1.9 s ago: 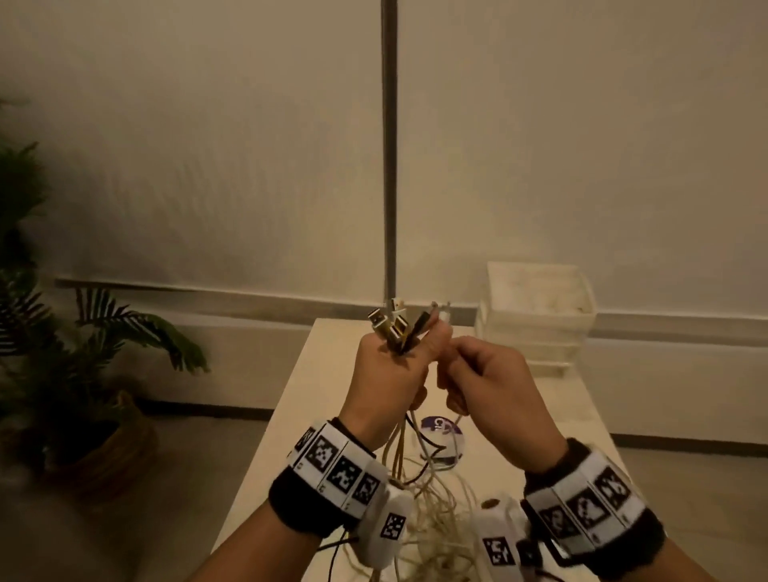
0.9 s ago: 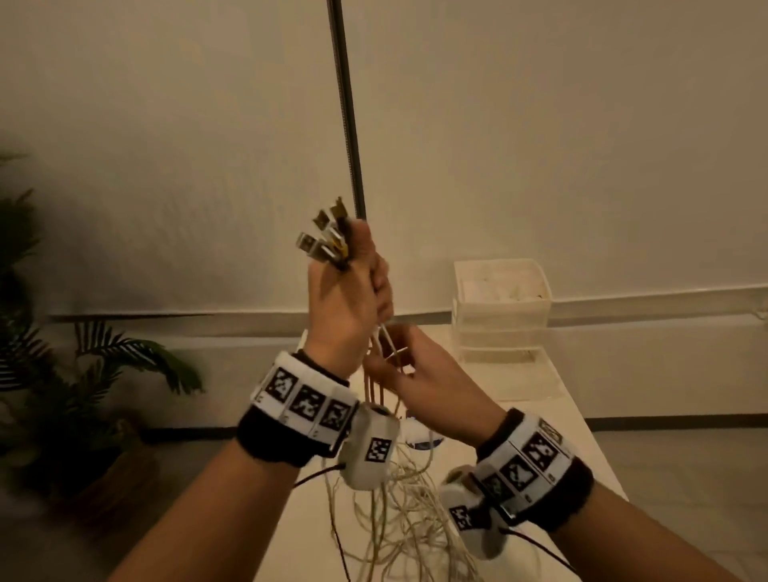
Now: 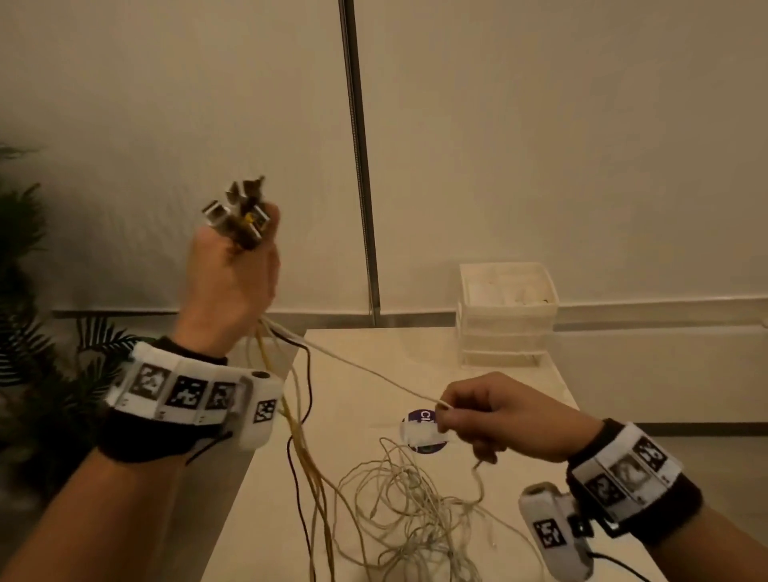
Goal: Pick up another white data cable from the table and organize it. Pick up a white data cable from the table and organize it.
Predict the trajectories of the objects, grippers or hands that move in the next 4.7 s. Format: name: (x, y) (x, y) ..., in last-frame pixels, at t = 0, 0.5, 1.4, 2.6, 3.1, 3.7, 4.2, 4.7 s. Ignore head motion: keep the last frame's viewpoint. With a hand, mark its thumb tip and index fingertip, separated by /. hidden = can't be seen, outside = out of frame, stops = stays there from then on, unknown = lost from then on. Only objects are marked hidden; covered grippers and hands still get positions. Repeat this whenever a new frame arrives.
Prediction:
bundle of data cables: (264, 336) (372, 411) (369, 377) hidden hidden hidden (339, 463) (359, 437)
white data cable: (420, 396) (489, 402) (475, 380) hidden hidden hidden hidden hidden
white data cable: hidden hidden hidden hidden (430, 547) (430, 547) (446, 541) (475, 372)
left hand: (268, 201)/(274, 246) (437, 329)/(433, 325) (396, 288)/(414, 285) unknown
right hand: (443, 413)/(443, 429) (446, 331)/(440, 357) (445, 305)/(437, 335) unknown

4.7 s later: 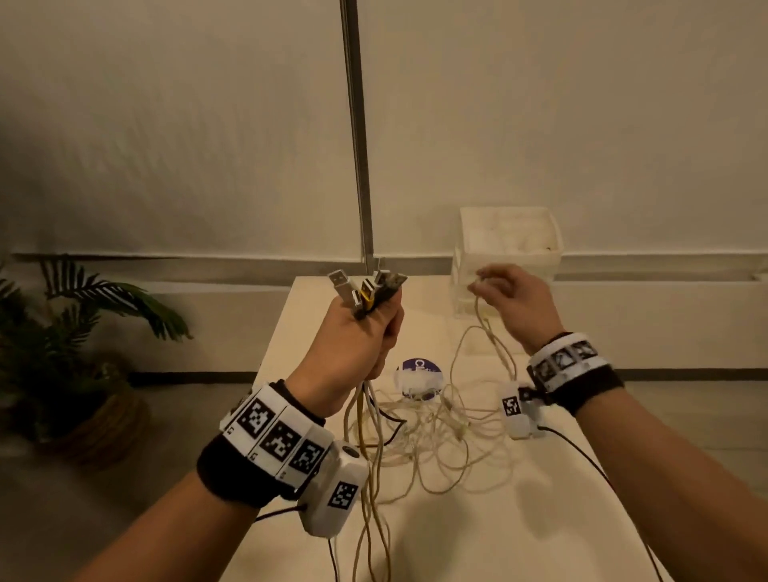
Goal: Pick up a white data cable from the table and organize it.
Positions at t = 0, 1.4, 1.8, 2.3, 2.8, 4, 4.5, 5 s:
bundle of data cables: (365, 396) (367, 249) (373, 245) (379, 282) (394, 317) hidden hidden hidden
white data cable: (482, 324) (441, 279) (421, 277) (451, 294) (464, 287) hidden hidden hidden
left hand: (395, 282)/(388, 332) (384, 99)/(383, 106) (372, 83)/(370, 108) (378, 147)/(394, 186) (445, 226)/(447, 223) unknown
right hand: (477, 288)/(477, 276) (463, 351)/(467, 369) (411, 333)/(411, 342) (461, 328)/(451, 343) (456, 276)/(443, 278) unknown

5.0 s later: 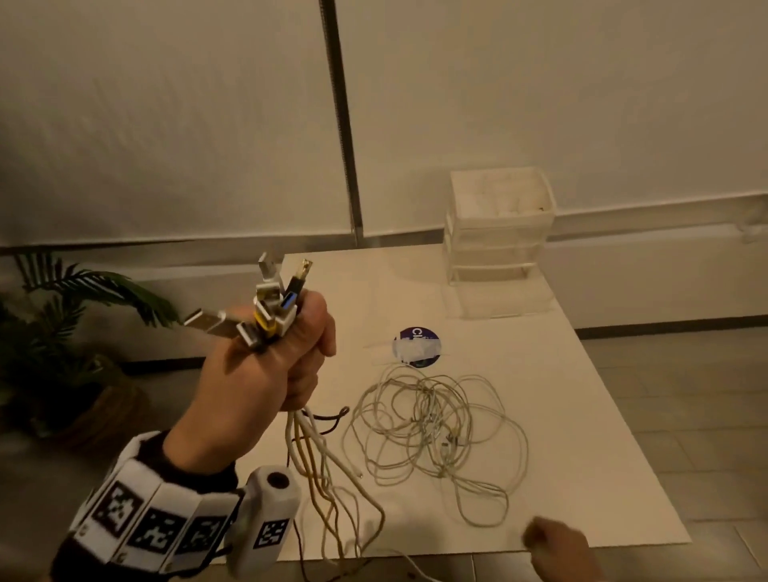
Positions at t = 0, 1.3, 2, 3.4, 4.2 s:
bundle of data cables: hidden (397, 382) (381, 356) (402, 249) (367, 282)
white data cable: (432, 432) (481, 386) (442, 441) (417, 275) (454, 278)

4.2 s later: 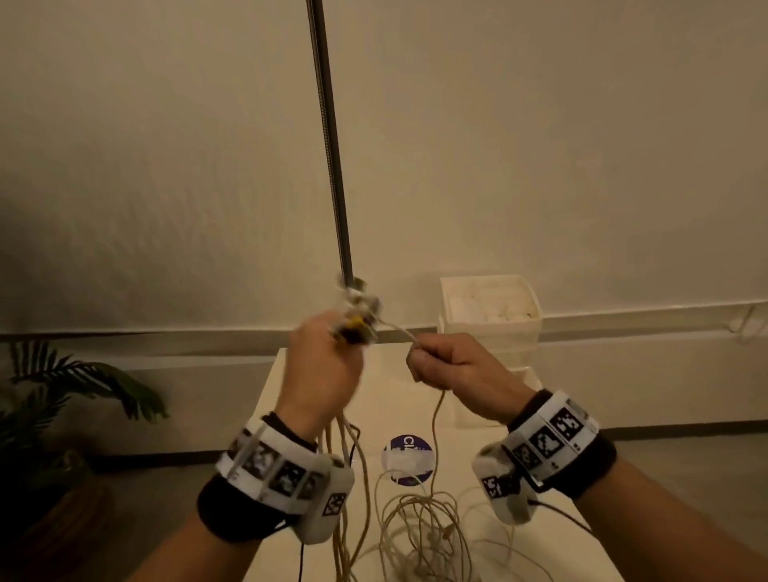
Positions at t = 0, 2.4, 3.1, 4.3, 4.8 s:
bundle of data cables: (340, 426) hidden (279, 556) (417, 426) (346, 421)
white data cable: hidden (417, 572) (425, 560) (477, 434) (454, 387)

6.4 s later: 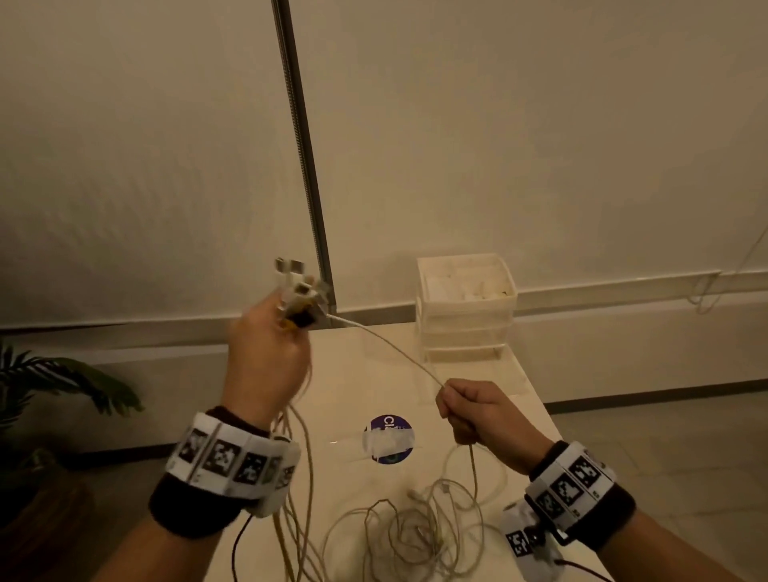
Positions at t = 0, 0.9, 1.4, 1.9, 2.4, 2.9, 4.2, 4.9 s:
bundle of data cables: (288, 420) (297, 416) (251, 487) (298, 522) (311, 489) (335, 452) (311, 414) (287, 427)
white data cable: (426, 370) (429, 380) (281, 541) (380, 555) (386, 529) hidden hidden hidden
white data cable: (426, 528) (426, 528) (426, 528) (426, 528) (426, 528) (520, 484) (321, 356) (382, 376)
left hand: (308, 307)/(323, 293) (307, 304)/(324, 316) (283, 377)/(283, 398) (333, 408)/(306, 453) (317, 355)/(320, 415) (353, 341)/(369, 367) (325, 305)/(344, 330) (358, 318)/(367, 321)
right hand: (443, 392)/(446, 417) (474, 415)/(466, 439) outside (515, 555)/(489, 538) (457, 483)/(443, 465) (487, 382)/(488, 395) (345, 361)/(324, 369) (404, 365)/(412, 393)

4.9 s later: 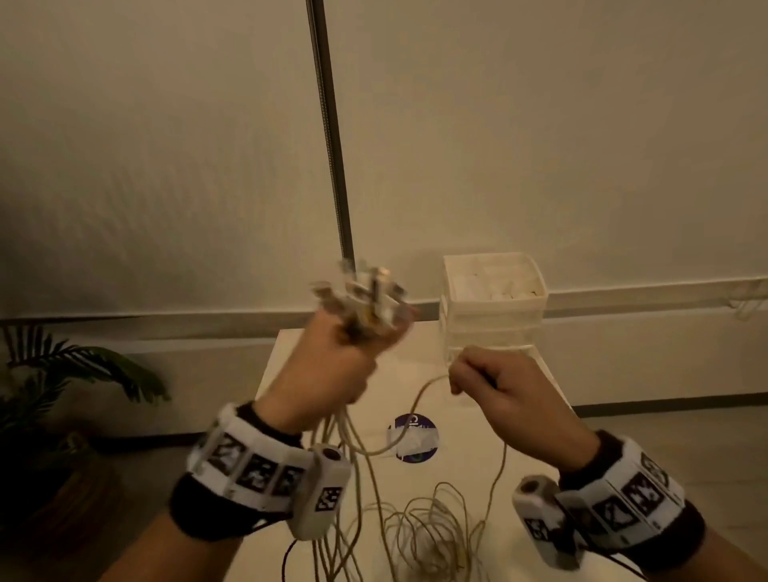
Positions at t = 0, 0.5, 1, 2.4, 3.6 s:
bundle of data cables: (336, 426) (367, 441) (257, 400) (354, 450) (379, 457)
white data cable: (444, 378) (525, 454) (466, 369) (466, 347) (527, 449)
left hand: (408, 317)/(415, 320) (402, 330)/(417, 348) (252, 259)/(259, 268) (396, 327)/(407, 285) (415, 352)/(438, 347)
right hand: (450, 366)/(457, 395) (444, 345)/(441, 376) (486, 385)/(491, 419) (453, 341)/(447, 373) (456, 353)/(449, 383)

